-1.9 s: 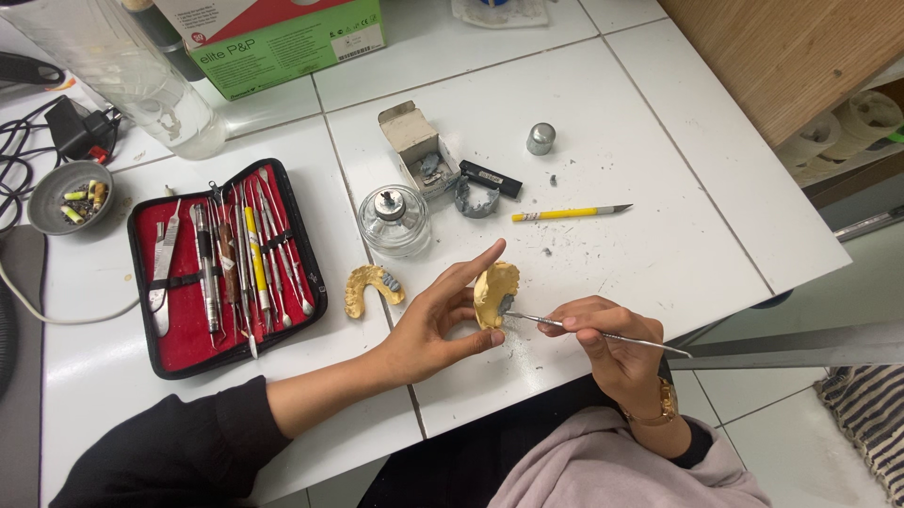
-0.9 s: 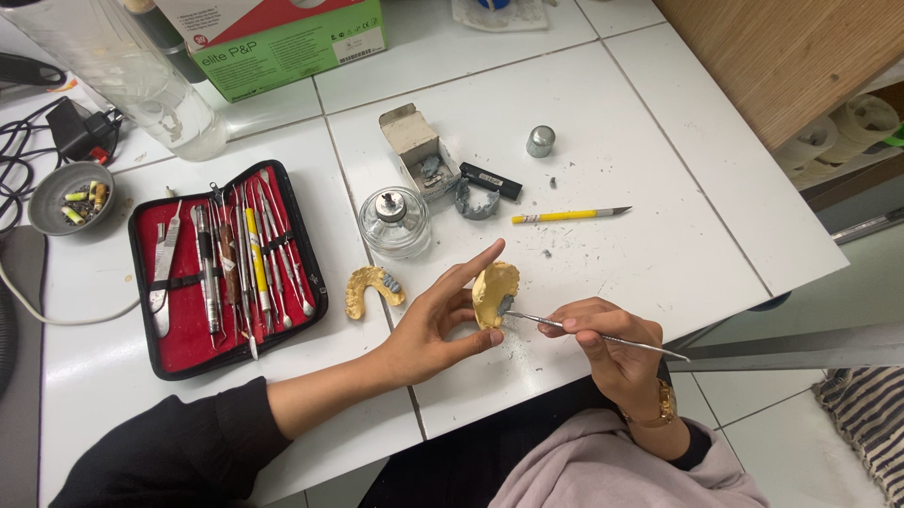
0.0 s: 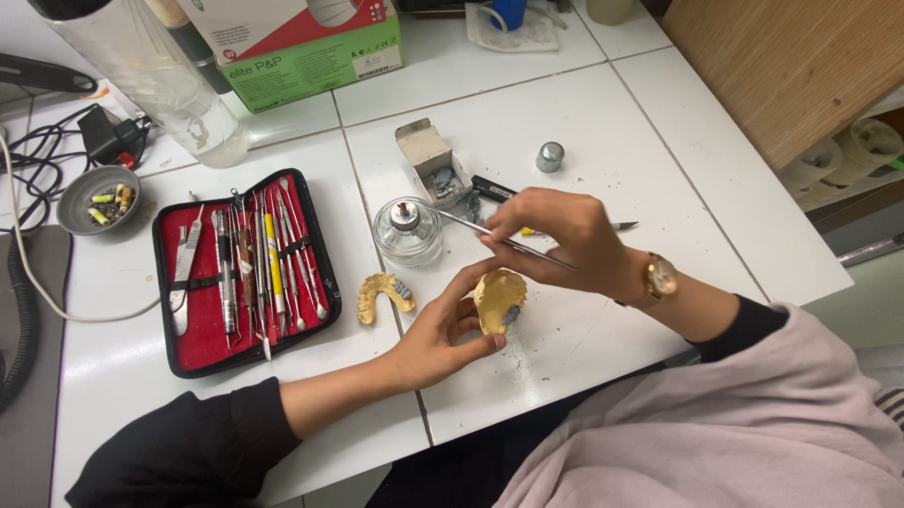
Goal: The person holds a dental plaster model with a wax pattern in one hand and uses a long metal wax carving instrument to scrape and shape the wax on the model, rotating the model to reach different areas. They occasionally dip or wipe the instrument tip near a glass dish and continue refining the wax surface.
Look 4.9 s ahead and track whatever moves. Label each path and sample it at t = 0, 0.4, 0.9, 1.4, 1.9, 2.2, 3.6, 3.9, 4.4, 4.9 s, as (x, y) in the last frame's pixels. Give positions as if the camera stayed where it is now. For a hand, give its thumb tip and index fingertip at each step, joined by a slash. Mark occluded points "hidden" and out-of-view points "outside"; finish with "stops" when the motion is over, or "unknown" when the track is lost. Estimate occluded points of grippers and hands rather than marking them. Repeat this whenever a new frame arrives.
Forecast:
long metal wax carving instrument: (500, 240) (476, 236) (473, 235) (477, 236) (612, 310) (597, 324) (605, 322) (586, 357) (582, 362) (580, 363)
left hand: (504, 343)/(502, 262) (502, 341)/(501, 266) (502, 340)/(500, 263) (503, 340)/(502, 264) (506, 344)/(509, 260) (502, 347)/(506, 261) (503, 345)/(505, 258) (491, 338)/(492, 252) (488, 333)/(485, 246) (481, 332)/(483, 247)
right hand: (488, 243)/(497, 236) (468, 245)/(472, 237) (468, 247)/(467, 238) (468, 244)/(469, 237) (601, 310)/(618, 312) (592, 322)/(605, 330) (599, 324)/(616, 325) (584, 353)/(600, 353) (578, 357)/(595, 361) (576, 356)/(593, 362)

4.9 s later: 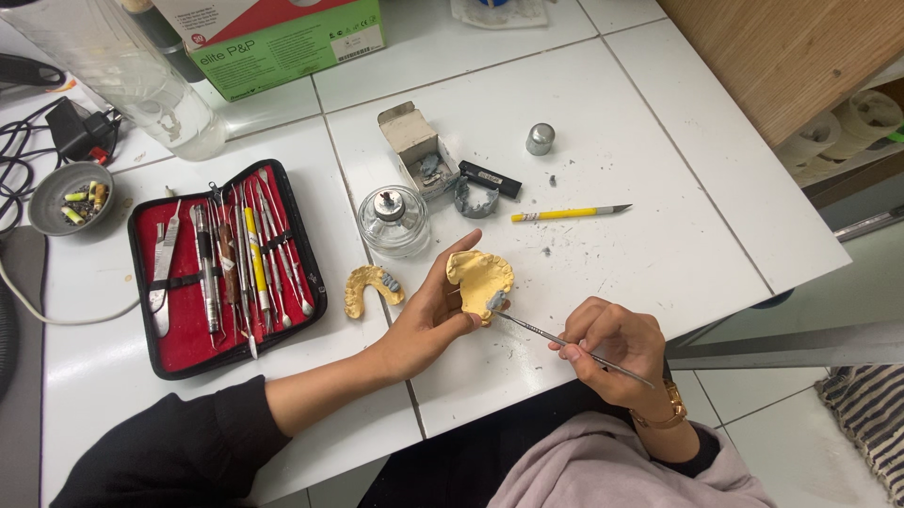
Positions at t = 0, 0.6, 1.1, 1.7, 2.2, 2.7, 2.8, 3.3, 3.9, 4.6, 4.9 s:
long metal wax carving instrument: (575, 349) (574, 347) (575, 349) (577, 349) (582, 347) (586, 258) (540, 230) (462, 202) (463, 220) stops
left hand: (475, 321)/(475, 234) (472, 317)/(470, 231) (472, 320)/(470, 234) (473, 319)/(472, 234) (470, 321)/(474, 234) (476, 337)/(475, 238) (476, 334)/(475, 239) (485, 338)/(485, 249) (496, 343)/(490, 250) stops
right hand: (571, 341)/(588, 348) (569, 341)/(586, 348) (571, 339)/(587, 345) (573, 341)/(590, 347) (579, 339)/(595, 342) (593, 265)/(611, 250) (547, 244)/(562, 226) (468, 212)/(473, 200) (467, 231)/(473, 216) stops

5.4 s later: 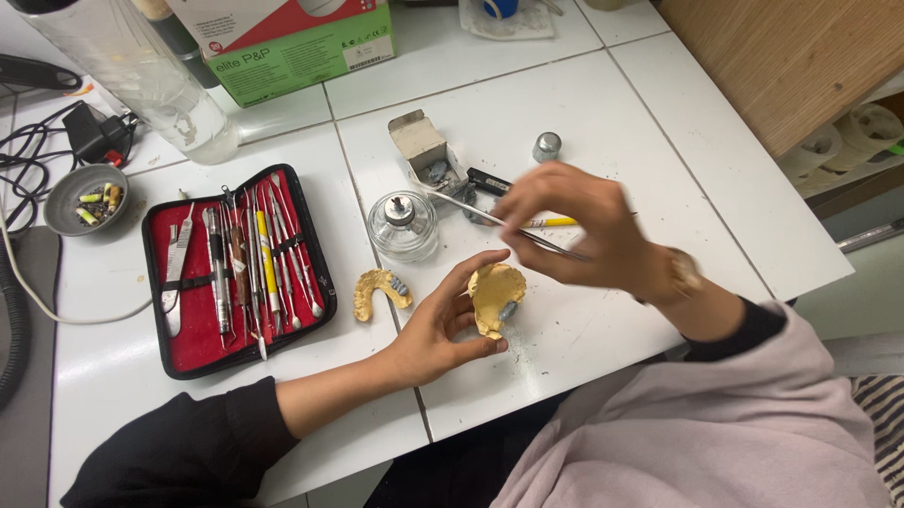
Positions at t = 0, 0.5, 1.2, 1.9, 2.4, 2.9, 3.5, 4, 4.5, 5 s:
long metal wax carving instrument: (506, 224) (607, 318) (589, 318) (589, 316) (590, 318) (591, 316) (592, 315) (596, 295) (474, 223) (490, 228)
right hand: (508, 238)/(513, 226) (600, 321)/(619, 327) (584, 320)/(600, 331) (583, 320)/(597, 328) (587, 318)/(603, 331) (584, 319)/(600, 330) (586, 317)/(601, 329) (590, 299)/(610, 305) (475, 235)/(490, 230) (496, 243)/(507, 232)

